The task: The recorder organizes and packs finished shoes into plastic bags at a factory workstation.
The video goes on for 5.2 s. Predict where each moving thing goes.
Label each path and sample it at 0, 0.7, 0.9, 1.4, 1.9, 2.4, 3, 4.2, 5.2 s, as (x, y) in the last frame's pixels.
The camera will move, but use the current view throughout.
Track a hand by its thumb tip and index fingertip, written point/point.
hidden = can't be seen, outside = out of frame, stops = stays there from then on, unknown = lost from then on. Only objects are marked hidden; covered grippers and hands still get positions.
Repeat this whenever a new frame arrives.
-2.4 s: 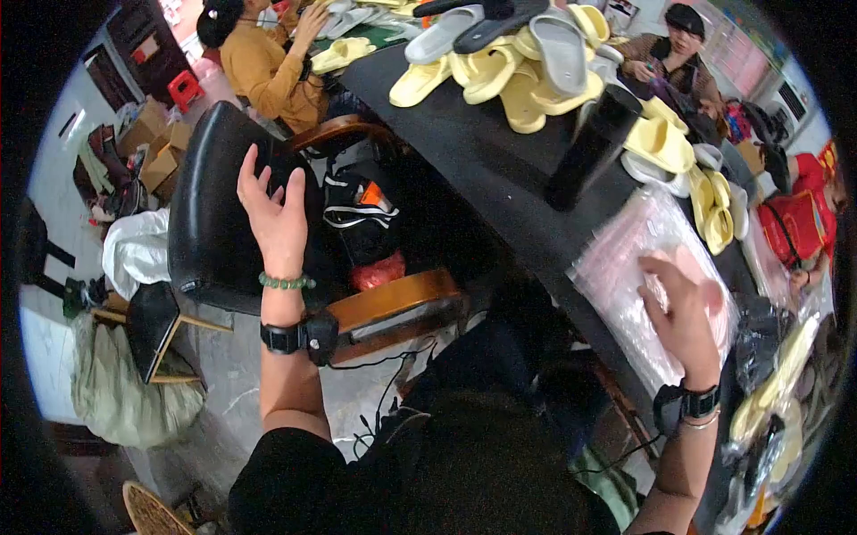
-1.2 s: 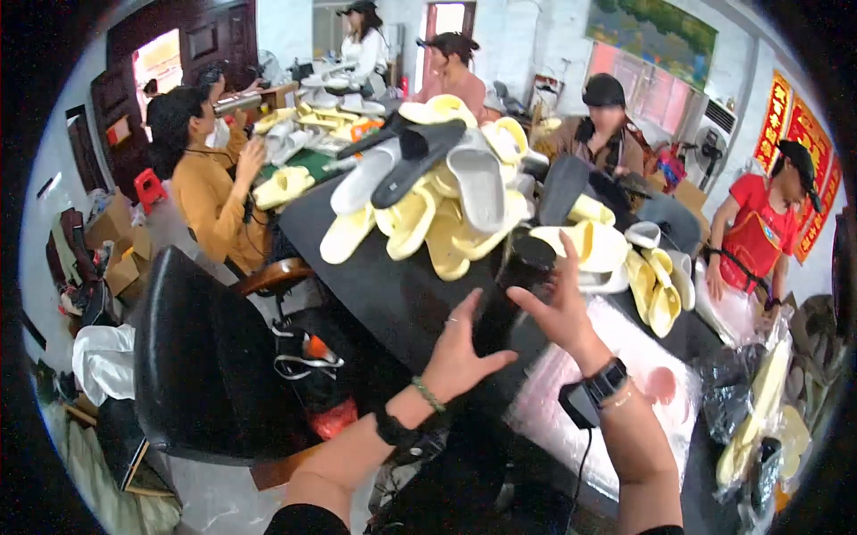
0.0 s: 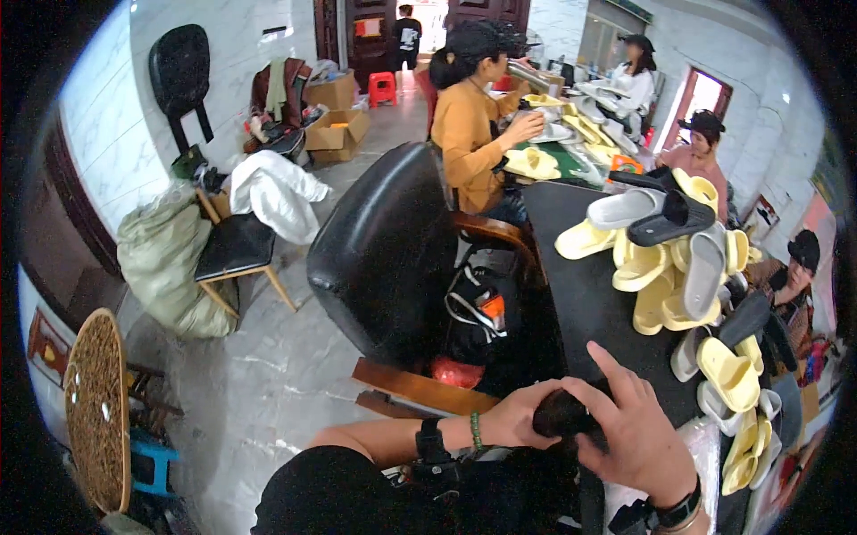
black thermos bottle: (548, 416) (516, 420) (512, 421) (502, 419) (478, 408) (471, 396) (477, 394) (529, 413) (518, 421)
black thermos cup lid: (574, 416) (545, 417) (542, 420) (560, 416) (576, 436) (539, 437) (622, 403) (631, 387) (631, 387)
left hand: (557, 442)/(574, 391) (520, 443)/(531, 396) (518, 448)/(529, 399) (509, 447)/(518, 399) (483, 435)/(481, 385) (482, 424)/(476, 374) (487, 427)/(480, 374) (523, 439)/(526, 389) (507, 447)/(518, 397)
right hand: (575, 435)/(578, 377) (533, 434)/(561, 388) (538, 449)/(543, 404) (565, 442)/(576, 415) (568, 456)/(580, 409) (531, 456)/(558, 415) (601, 417)/(644, 380) (562, 439)/(584, 405) (535, 446)/(573, 406)

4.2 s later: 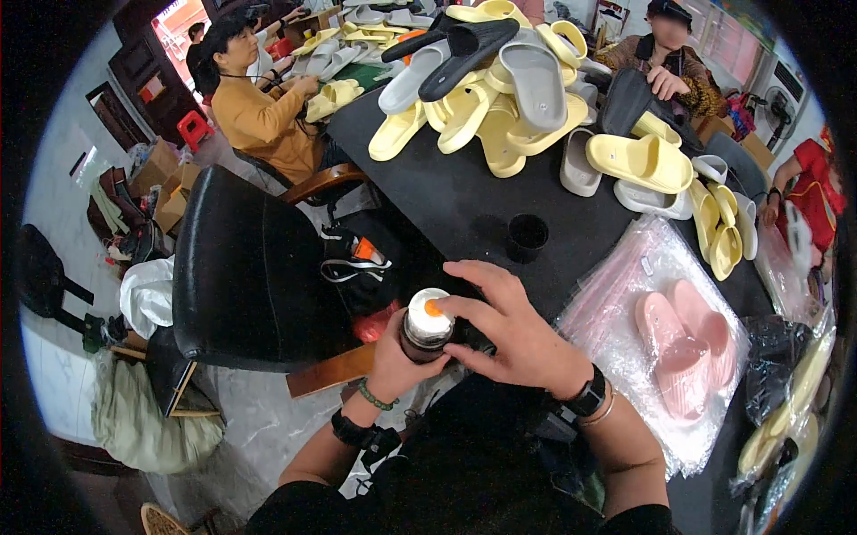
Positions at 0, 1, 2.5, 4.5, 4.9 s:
black thermos bottle: (424, 333) (422, 348) (418, 327) (455, 258) (453, 253)
left hand: (448, 357)/(418, 308) (440, 372)/(416, 320) (456, 353)/(408, 298) (457, 296)/(451, 236) (455, 291)/(444, 235)
right hand: (458, 347)/(444, 304) (434, 371)/(431, 313) (421, 365)/(439, 314) (528, 334)/(553, 292) unknown

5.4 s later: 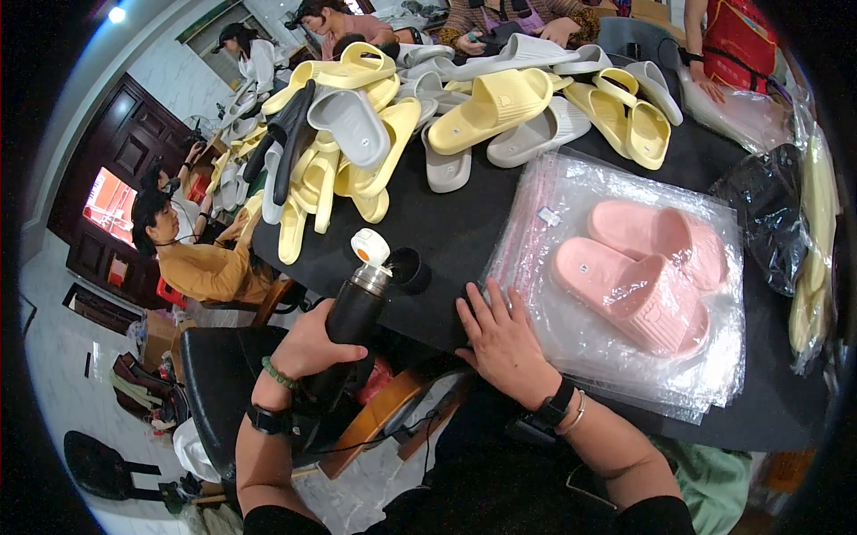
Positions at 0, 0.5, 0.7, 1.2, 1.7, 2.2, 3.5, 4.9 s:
left hand: (363, 354)/(343, 311) (363, 354)/(344, 314) (363, 355)/(344, 314) (364, 356)/(345, 315) (364, 357)/(345, 316) (364, 356)/(344, 318) (367, 356)/(344, 319) (383, 358)/(359, 315)

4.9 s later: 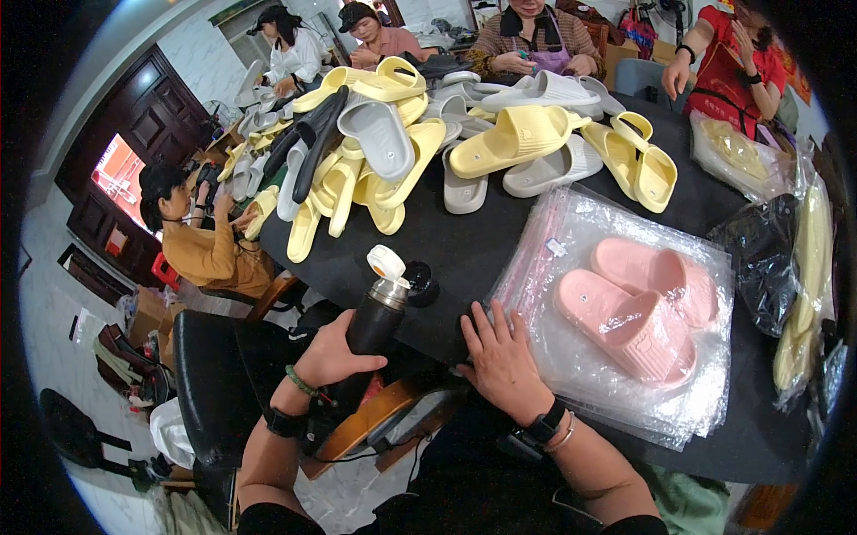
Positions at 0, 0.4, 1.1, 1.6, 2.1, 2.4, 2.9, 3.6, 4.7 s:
black thermos bottle: (371, 330) (378, 332) (375, 399) (383, 412) (389, 436) (390, 440) (395, 434) (398, 433) (385, 443)
left hand: (385, 364)/(365, 320) (398, 363)/(370, 313) (397, 412)/(364, 379) (409, 425)/(376, 392) (406, 444)/(400, 410) (428, 447)/(406, 413) (428, 448)/(403, 410) (426, 448)/(405, 408) (413, 452)/(393, 424)
right hand: (465, 365)/(468, 317) (464, 364)/(468, 317) (458, 365)/(466, 317) (446, 384)/(445, 340) (381, 487)/(348, 474) (391, 455)/(369, 440) (391, 455)/(367, 411) (399, 457)/(372, 405) (390, 453)/(371, 423)

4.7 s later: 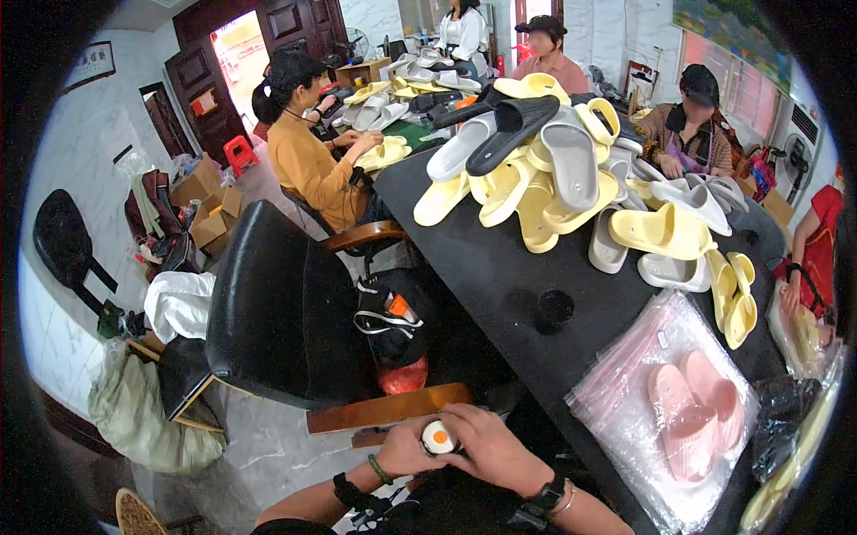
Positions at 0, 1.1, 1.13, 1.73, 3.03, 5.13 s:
black thermos bottle: (437, 441) (338, 265) (340, 266) (366, 293) (366, 311) (368, 306)
left hand: (452, 458)/(443, 424) (359, 265)/(340, 265) (359, 265)/(341, 265) (358, 274)/(347, 282) (361, 295)/(356, 306) (541, 326)/(558, 273)
right hand: (446, 455)/(447, 419) (568, 393)/(581, 370) (568, 394)/(581, 370) (569, 397)/(580, 373) (564, 400)/(578, 377) (558, 390)/(572, 369)

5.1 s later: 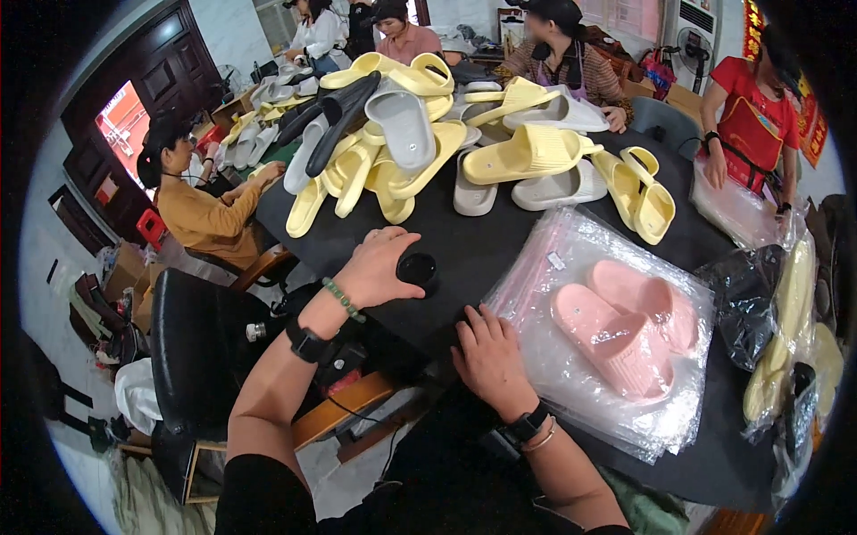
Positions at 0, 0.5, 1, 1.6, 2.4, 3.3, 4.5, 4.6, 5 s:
black thermos cup lid: (418, 272) (424, 268) (428, 268) (391, 278) (349, 339) hidden hidden hidden hidden
left hand: (415, 293)/(415, 236) (425, 295)/(424, 251) (425, 291)/(425, 252) (390, 302)/(389, 263) (353, 357)/(346, 325) (399, 331)/(399, 314) (407, 311)/(401, 306) (405, 315)/(399, 309) (365, 320)/(360, 319)
right hand: (458, 348)/(464, 324) (458, 350)/(465, 326) (458, 348)/(465, 323) (461, 350)/(467, 325) (468, 351)/(471, 324) (474, 352)/(475, 325) stops

